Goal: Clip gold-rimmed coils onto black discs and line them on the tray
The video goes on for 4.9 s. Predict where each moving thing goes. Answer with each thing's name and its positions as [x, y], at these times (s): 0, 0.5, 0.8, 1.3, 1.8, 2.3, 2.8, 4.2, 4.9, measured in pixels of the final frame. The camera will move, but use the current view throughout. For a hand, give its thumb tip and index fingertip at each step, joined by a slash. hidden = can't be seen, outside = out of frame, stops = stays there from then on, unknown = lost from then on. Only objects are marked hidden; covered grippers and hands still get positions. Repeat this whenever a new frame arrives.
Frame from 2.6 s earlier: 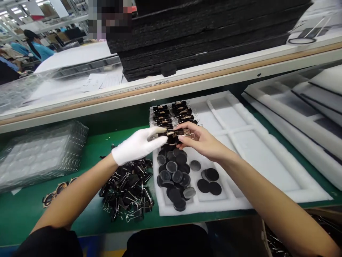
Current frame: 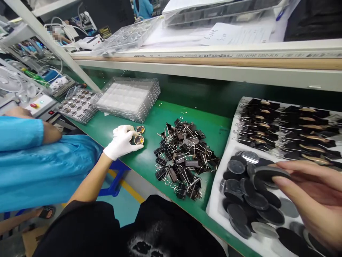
gold-rimmed coil: hidden [214, 166] [229, 179] [271, 166] [283, 168] [285, 170] [306, 154] [308, 160] [287, 163]
black disc: [271, 175] [226, 164] [233, 179] [277, 168] [288, 171] [288, 173] [311, 155] [314, 160] [292, 164]
black binder clip: hidden hidden hidden hidden [258, 146] [265, 155] [269, 148] [313, 174] [298, 181]
left hand: [141, 144]/[136, 136] [224, 172]/[215, 158] [238, 194]/[226, 171] [199, 136]/[197, 130] [252, 132]/[238, 138] [249, 163]/[227, 151] [257, 152]/[230, 152] [204, 145]/[197, 143] [202, 137]/[205, 133]
right hand: [271, 174]/[275, 167] [239, 185]/[221, 176] [245, 181]/[238, 155] [280, 163]/[265, 157] [296, 169]/[283, 160] [293, 172]/[282, 163] [322, 155]/[310, 150] [319, 156]/[326, 160] [295, 159]/[289, 158]

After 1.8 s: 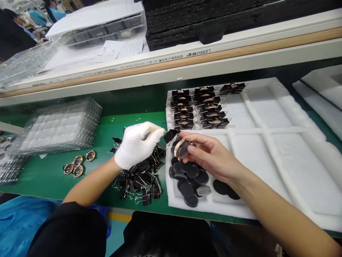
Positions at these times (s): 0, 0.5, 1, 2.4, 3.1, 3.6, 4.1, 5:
gold-rimmed coil: [181, 148] [184, 149] [194, 130] [201, 132] [190, 140] [192, 144] [190, 154] [200, 148]
black disc: [183, 149] [186, 150] [196, 130] [203, 130] [192, 140] [195, 144] [191, 155] [201, 149]
black binder clip: [170, 136] [177, 140] [177, 134] [206, 140] [198, 150] [197, 158] [203, 155] [214, 148]
black binder clip: hidden hidden hidden hidden [145, 138] [181, 132] [193, 132] [183, 149]
left hand: [160, 128]/[158, 134] [172, 151]/[153, 150] [170, 141]/[156, 149] [150, 147]/[144, 148] [141, 143]/[144, 137] [186, 127]/[192, 124] [179, 136]/[170, 130] [173, 154]/[156, 158]
right hand: [185, 147]/[180, 141] [187, 148]/[182, 143] [198, 128]/[196, 125] [204, 127]/[207, 128] [191, 136]/[190, 136] [195, 139]/[188, 136] [193, 149]/[189, 146] [196, 153]/[195, 146]

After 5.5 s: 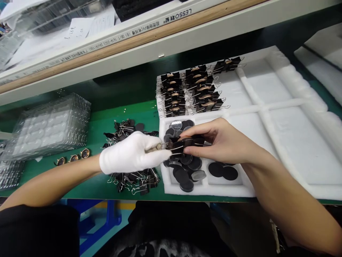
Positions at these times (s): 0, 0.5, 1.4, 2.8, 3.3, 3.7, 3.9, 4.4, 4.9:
gold-rimmed coil: [188, 143] [193, 133] [244, 59] hidden hidden hidden hidden [208, 76] [208, 76]
black disc: [189, 146] [191, 137] [232, 67] hidden hidden hidden hidden hidden hidden
black binder clip: [198, 141] [201, 136] [238, 64] hidden hidden hidden hidden hidden [219, 72]
black binder clip: [177, 147] [180, 137] [220, 68] hidden hidden hidden hidden hidden [204, 78]
gold-rimmed coil: hidden hidden hidden [27, 174] [27, 174] [27, 174] [51, 159] [29, 157] [62, 130]
black disc: hidden hidden hidden hidden hidden hidden [176, 148] [171, 142] [160, 124]
left hand: [167, 154]/[147, 158] [171, 142]/[157, 144] [230, 64]/[220, 62] [54, 162]/[57, 160] [89, 155]/[81, 152] [103, 149]/[96, 139] [108, 146]/[108, 132] [102, 135]/[104, 129] [136, 123]/[148, 110]
right hand: [184, 150]/[178, 141] [187, 142]/[179, 132] [239, 95]/[249, 86] unknown

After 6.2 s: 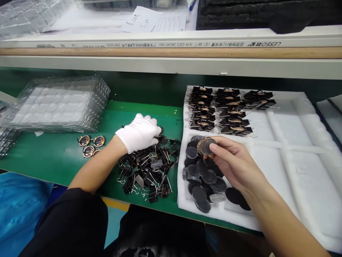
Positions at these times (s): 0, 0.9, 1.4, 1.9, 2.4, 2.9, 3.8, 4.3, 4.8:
gold-rimmed coil: [205, 147] [208, 158] [225, 152] [223, 158] [228, 146] [208, 150] [203, 158] [212, 149] [214, 146]
black disc: [207, 147] [207, 161] [220, 154] [218, 160] [227, 145] [210, 149] [206, 158] [215, 148] [215, 146]
black binder clip: [159, 132] [192, 152] [197, 149] [206, 163] [231, 136] [219, 138] [214, 150] [228, 139] [225, 138]
black binder clip: hidden hidden hidden hidden hidden hidden [189, 154] [197, 144] [203, 149]
left hand: [157, 141]/[154, 136] [189, 162]/[164, 154] [188, 157]/[165, 157] [200, 169]/[173, 167] [172, 145]/[166, 136] [173, 135]/[164, 136] [197, 165]/[169, 158] [192, 155]/[169, 154] [197, 158]/[173, 161]
right hand: [207, 143]/[203, 144] [203, 163]/[200, 158] [216, 153]/[212, 151] [211, 160]/[206, 157] [228, 144]/[224, 140] [209, 148]/[209, 141] [203, 158]/[207, 148] [214, 148]/[215, 139] [213, 143]/[214, 140]

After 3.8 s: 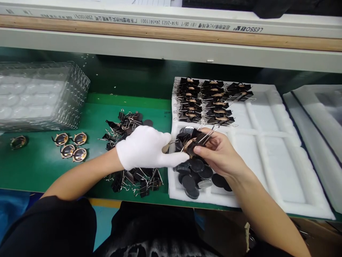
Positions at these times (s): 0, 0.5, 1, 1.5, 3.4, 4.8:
gold-rimmed coil: [191, 148] [200, 138] [203, 135] [223, 146] hidden [246, 101]
black disc: [194, 148] [202, 138] [203, 135] [214, 150] hidden hidden
black binder clip: [201, 139] [214, 128] [214, 128] [246, 144] hidden [254, 101]
black binder clip: [178, 146] [185, 135] [191, 140] [203, 147] hidden [239, 102]
left hand: [186, 156]/[158, 151] [181, 146]/[158, 147] [185, 149]/[162, 154] [201, 122]/[196, 155] [74, 166]/[73, 147] [178, 147]/[170, 139]
right hand: [192, 148]/[195, 139] [201, 137]/[202, 129] [201, 132]/[202, 130] [211, 150]/[223, 136] unknown

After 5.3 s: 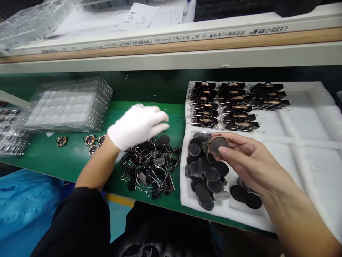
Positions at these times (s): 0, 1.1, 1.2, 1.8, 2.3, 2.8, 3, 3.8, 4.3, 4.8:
gold-rimmed coil: [216, 147] [216, 144] [215, 145] [205, 157] [208, 161] [211, 159] [218, 139] [241, 130] [240, 134] [204, 159]
black disc: [219, 146] [217, 144] [217, 144] [206, 161] [209, 165] [212, 162] [220, 138] [245, 131] [244, 134] [207, 159]
black binder clip: hidden [151, 128] [152, 130] [185, 141] [194, 153] [198, 148] [201, 141] [234, 139] [241, 146] [212, 176]
black binder clip: hidden hidden hidden hidden hidden hidden hidden hidden [179, 150] [192, 148]
left hand: [169, 130]/[164, 124] [147, 128]/[149, 125] [148, 127]/[149, 128] [176, 129]/[173, 132] [195, 163]/[167, 155] [193, 158]/[169, 154] [194, 151]/[170, 152] [183, 145]/[165, 144] [180, 153]/[172, 148] [194, 152]/[198, 144]
right hand: [214, 148]/[211, 139] [216, 141]/[212, 140] [216, 141]/[212, 140] [204, 160]/[199, 155] [204, 165]/[199, 162] [210, 159]/[206, 157] [221, 136]/[217, 137] [243, 126]/[237, 129] [246, 127]/[240, 132] [205, 154]/[199, 152]

